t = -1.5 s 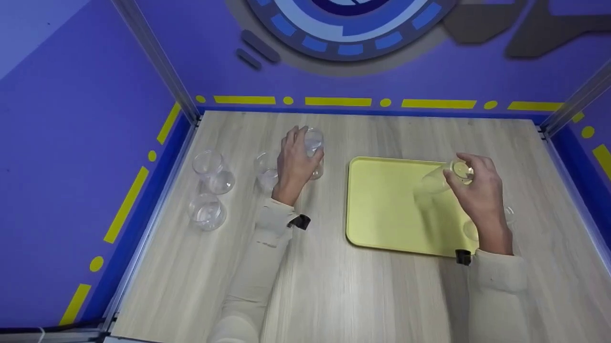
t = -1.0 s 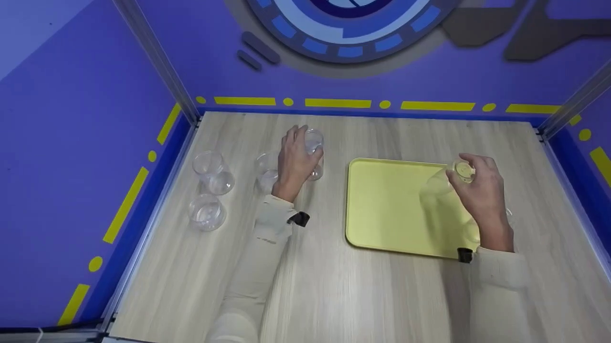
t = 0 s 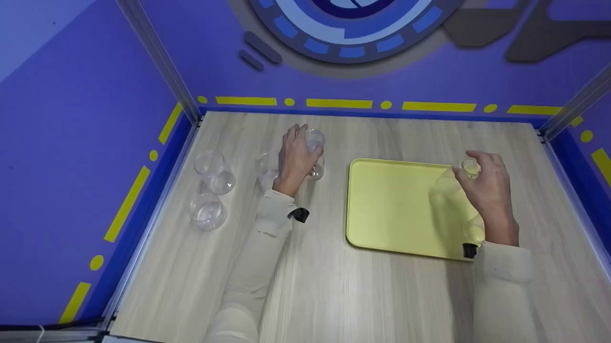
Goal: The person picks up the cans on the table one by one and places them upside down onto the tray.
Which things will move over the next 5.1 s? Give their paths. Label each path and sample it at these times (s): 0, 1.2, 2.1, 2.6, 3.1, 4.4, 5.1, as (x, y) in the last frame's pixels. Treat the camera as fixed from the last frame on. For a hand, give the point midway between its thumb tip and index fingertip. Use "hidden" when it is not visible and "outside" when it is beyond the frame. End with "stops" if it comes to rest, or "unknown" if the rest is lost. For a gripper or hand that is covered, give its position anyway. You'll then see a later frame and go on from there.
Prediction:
plain clear plastic can: (456, 181) (459, 179) (462, 177) (464, 176) (466, 176) (472, 176) (471, 177)
right hand: (464, 164) (466, 163) (469, 160) (470, 159) (472, 159) (478, 159) unknown

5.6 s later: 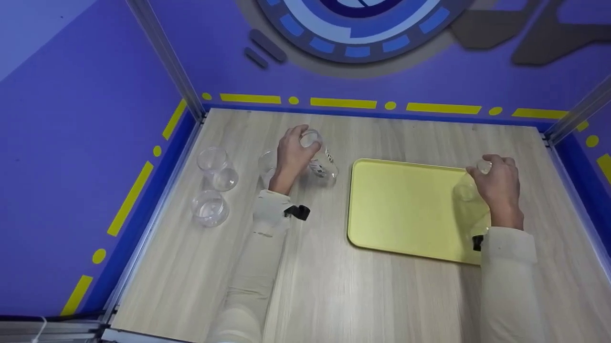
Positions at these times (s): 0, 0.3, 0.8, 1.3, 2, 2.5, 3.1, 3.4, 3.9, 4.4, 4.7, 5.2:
left hand: (317, 137) (315, 138) (310, 138) (306, 139) (293, 140) (287, 144) (283, 143) (283, 144) (283, 146) (284, 149) stops
right hand: (480, 164) (482, 166) (482, 166) (488, 162) (493, 163) (489, 162) (484, 162) (482, 161) (479, 162) (477, 163) (471, 164) (463, 164)

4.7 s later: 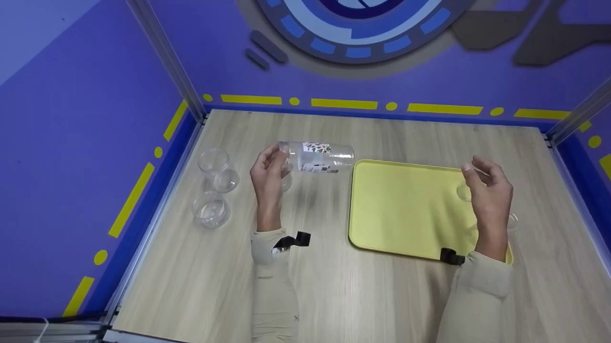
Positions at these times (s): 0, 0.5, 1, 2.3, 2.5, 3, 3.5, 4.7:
clear plastic can with patterned label: (316, 157) (321, 159) (325, 159) (331, 159) (332, 158) (335, 159) (339, 159) (344, 161)
left hand: (285, 151) (288, 152) (291, 153) (299, 153) (300, 153) (303, 152) (306, 152) (311, 153)
right hand: (473, 165) (464, 165) (456, 167) (445, 167) (443, 167) (440, 167) (436, 167) (429, 168)

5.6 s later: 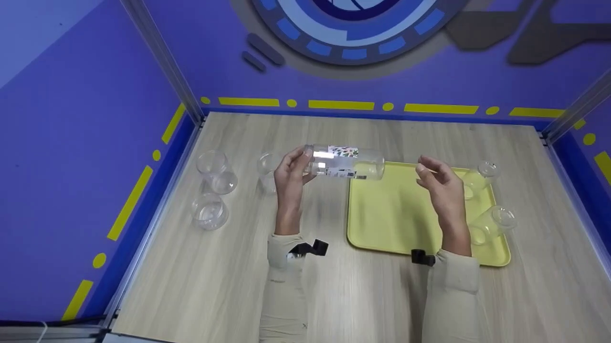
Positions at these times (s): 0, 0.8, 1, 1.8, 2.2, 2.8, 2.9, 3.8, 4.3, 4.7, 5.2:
clear plastic can with patterned label: (344, 162) (348, 163) (348, 163) (351, 164) (354, 165) (361, 168) (361, 168) (364, 169) stops
left hand: (311, 154) (315, 155) (315, 156) (318, 155) (321, 156) (327, 159) (328, 159) stops
right hand: (423, 167) (418, 166) (417, 165) (413, 164) (412, 164) (410, 164) (409, 164) (403, 165) stops

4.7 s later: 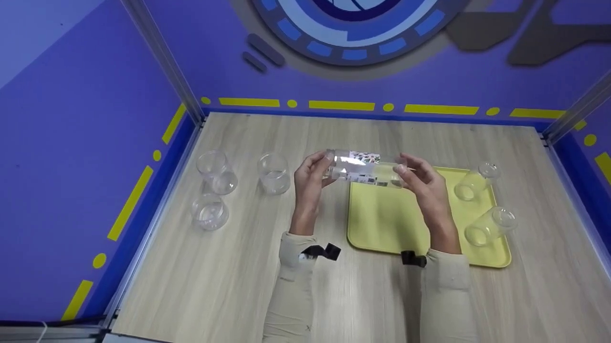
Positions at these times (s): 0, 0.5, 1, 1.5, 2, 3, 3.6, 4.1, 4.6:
clear plastic can with patterned label: (365, 168) (366, 168) (369, 168) (371, 169) (377, 170) (388, 169) (396, 170) (402, 171) (407, 173)
left hand: (333, 158) (333, 160) (333, 160) (330, 160) (324, 159) (309, 155) (303, 155) (294, 152) (291, 152)
right hand: (403, 166) (404, 166) (409, 166) (412, 166) (418, 165) (428, 164) (436, 164) (440, 163) (442, 162)

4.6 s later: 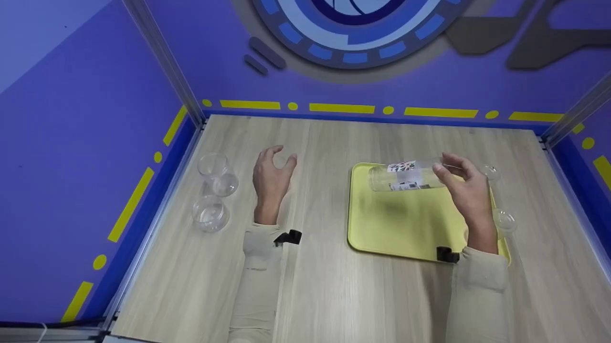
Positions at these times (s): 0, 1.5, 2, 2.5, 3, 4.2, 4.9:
clear plastic can with patterned label: (408, 175) (422, 173) (429, 173) (431, 172) (433, 171) stops
right hand: (442, 164) (440, 155) stops

